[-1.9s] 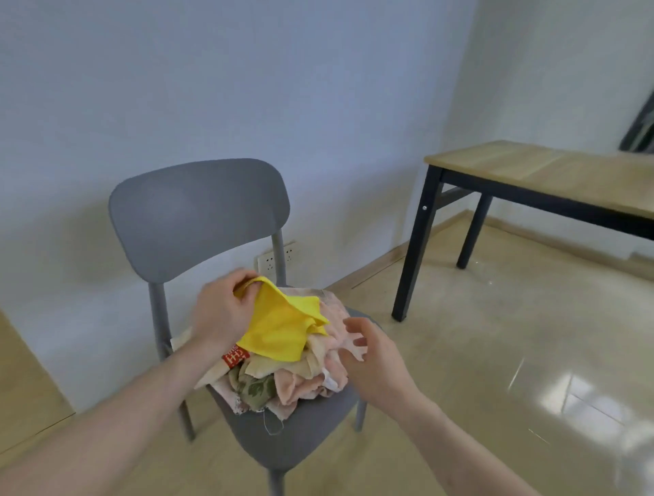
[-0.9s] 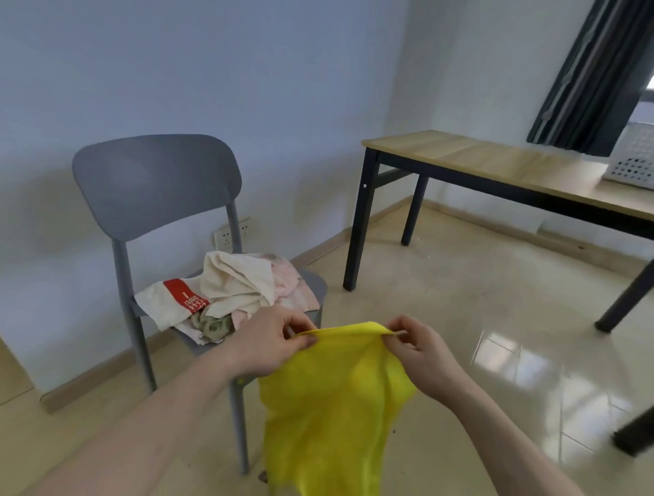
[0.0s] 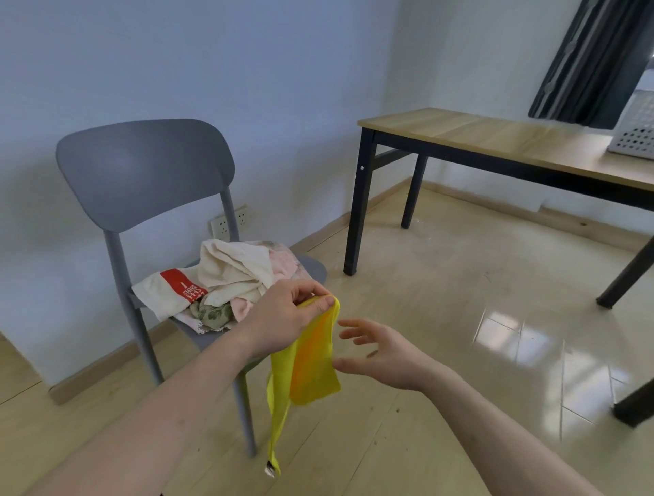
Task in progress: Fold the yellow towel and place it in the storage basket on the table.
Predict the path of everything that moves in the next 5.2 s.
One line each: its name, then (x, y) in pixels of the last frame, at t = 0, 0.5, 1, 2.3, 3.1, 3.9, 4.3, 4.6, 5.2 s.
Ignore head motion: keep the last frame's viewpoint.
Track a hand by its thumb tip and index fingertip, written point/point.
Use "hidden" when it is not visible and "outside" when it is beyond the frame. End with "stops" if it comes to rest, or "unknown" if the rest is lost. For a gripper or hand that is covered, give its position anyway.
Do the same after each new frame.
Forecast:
yellow towel: (307, 363) (314, 392) (305, 368) (307, 253) (277, 241) (272, 286) (268, 289) (267, 294) (266, 295)
left hand: (333, 295)/(334, 302) (334, 298)/(326, 304) (329, 304)/(324, 308) (244, 156)/(237, 165) (215, 223)/(205, 230) (222, 245)/(216, 238) (217, 242)/(217, 245) (219, 246)/(214, 249) (225, 251)/(218, 249)
right hand: (332, 363)/(335, 322) (365, 367)/(355, 367) (342, 363)/(340, 355) (395, 157)/(389, 162) (376, 235)/(365, 242) (338, 264)/(337, 264) (329, 256)/(330, 260) (326, 266)/(328, 263) (318, 269)/(322, 269)

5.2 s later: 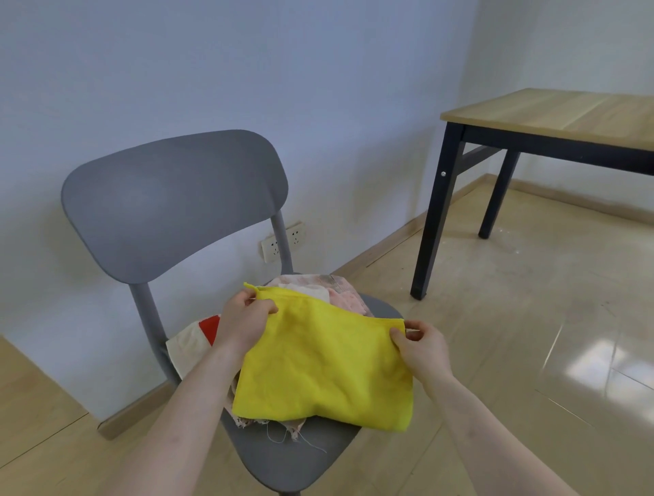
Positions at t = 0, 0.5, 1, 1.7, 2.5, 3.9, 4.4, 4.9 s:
yellow towel: (325, 362) (328, 362) (326, 379) (332, 392) (328, 386) (281, 396) (268, 389) (294, 395)
left hand: (274, 304)/(265, 296) (265, 302)/(270, 295) (245, 335)/(257, 330) (241, 397)/(265, 397) (345, 424)/(357, 385) (254, 364)/(252, 361) (252, 348)/(261, 369) (274, 369)/(261, 353)
right hand: (395, 325)/(400, 322) (413, 323)/(405, 315) (429, 355)/(424, 354) (428, 431)/(421, 430) (391, 392)/(393, 381) (305, 366)/(313, 350) (267, 406)/(264, 372) (326, 389)/(346, 358)

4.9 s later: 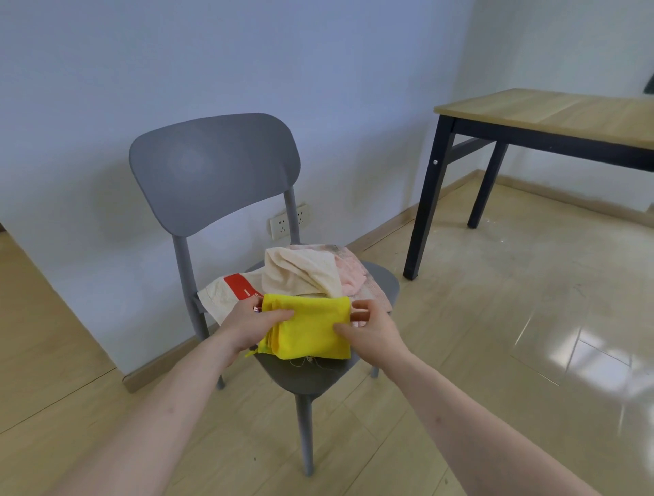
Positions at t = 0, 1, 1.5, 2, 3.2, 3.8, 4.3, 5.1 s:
yellow towel: (309, 327) (333, 329) (346, 329) (615, 93) outside outside outside outside
left hand: (293, 306)/(280, 298) (316, 307)/(309, 296) (330, 288)/(331, 294) outside outside outside outside outside
right hand: (335, 320)/(351, 301) (359, 305)/(358, 301) (379, 306)/(381, 302) outside outside outside outside outside

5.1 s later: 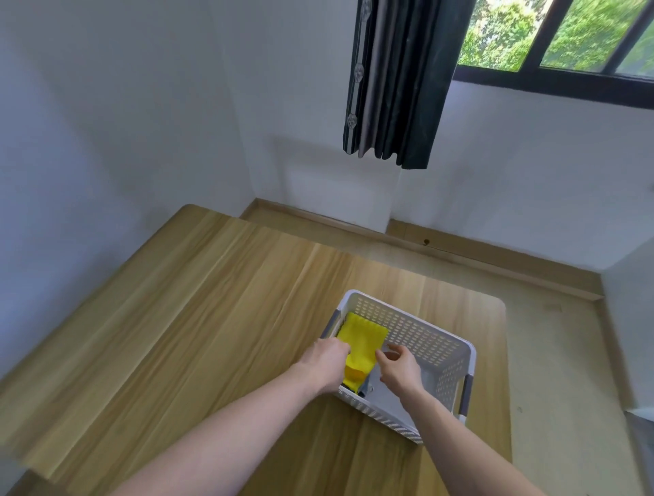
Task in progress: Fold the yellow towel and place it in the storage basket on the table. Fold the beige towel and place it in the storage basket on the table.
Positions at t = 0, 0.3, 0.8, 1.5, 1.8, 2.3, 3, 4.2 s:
left hand: (329, 364)/(342, 351) (252, 416)/(274, 391) outside unknown
right hand: (375, 347)/(388, 344) (338, 385)/(340, 364) outside outside outside outside outside outside

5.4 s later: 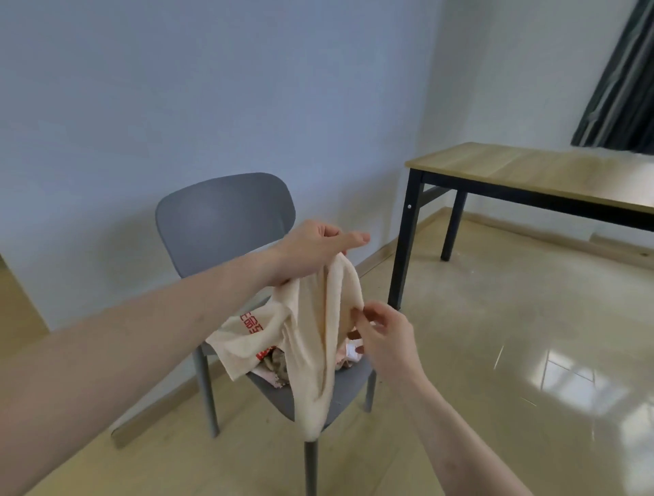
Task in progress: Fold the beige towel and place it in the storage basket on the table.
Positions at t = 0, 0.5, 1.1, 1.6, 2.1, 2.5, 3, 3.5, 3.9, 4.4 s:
beige towel with red stripe: (310, 332) (366, 328) (399, 381) (412, 386) (429, 395) (424, 397) (418, 387) (374, 287) (350, 210) (332, 164)
left hand: (372, 236)/(333, 256) (346, 270)/(344, 274) (415, 273)/(410, 278) (374, 306)/(373, 300) (423, 304)/(418, 306) (417, 270)/(416, 278) (401, 233)/(397, 252) (364, 70)/(353, 108) outside outside
right hand: (359, 310)/(352, 317) (470, 268)/(460, 273) (413, 325)/(416, 327) (461, 291)/(468, 296) (456, 299)/(459, 301) (429, 353)/(422, 359) (444, 324)/(449, 350) (468, 249)/(457, 254) (492, 41)/(489, 36) outside

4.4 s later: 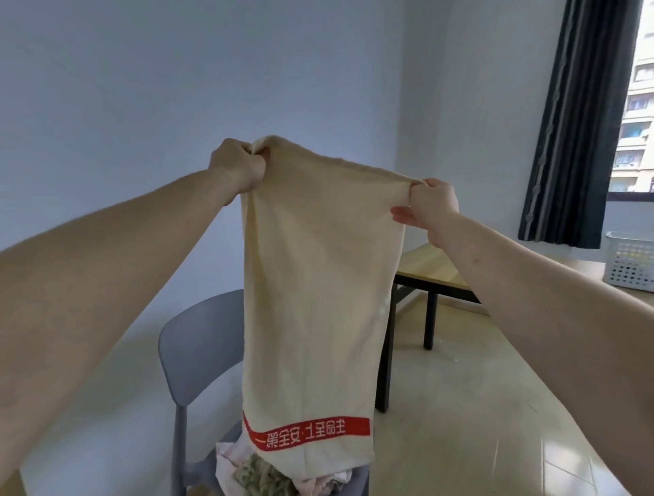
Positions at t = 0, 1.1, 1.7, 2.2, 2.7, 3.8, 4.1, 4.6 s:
beige towel with red stripe: (317, 307) (310, 333) (308, 402) (313, 442) (310, 450) (306, 454) (306, 449) (308, 471)
left hand: (263, 151)/(262, 166) (260, 171)/(260, 185) (265, 305)/(276, 309) (262, 421)/(272, 427) (244, 490)/outside (234, 480)/(219, 477) (228, 455)/(223, 443) (229, 469)/(238, 480)
right hand: (420, 196)/(405, 191) (406, 200)/(397, 198) (387, 309)/(374, 307) (388, 448)/(376, 453) outside (362, 493)/(374, 489) (373, 468)/(383, 446) (381, 493)/(371, 489)

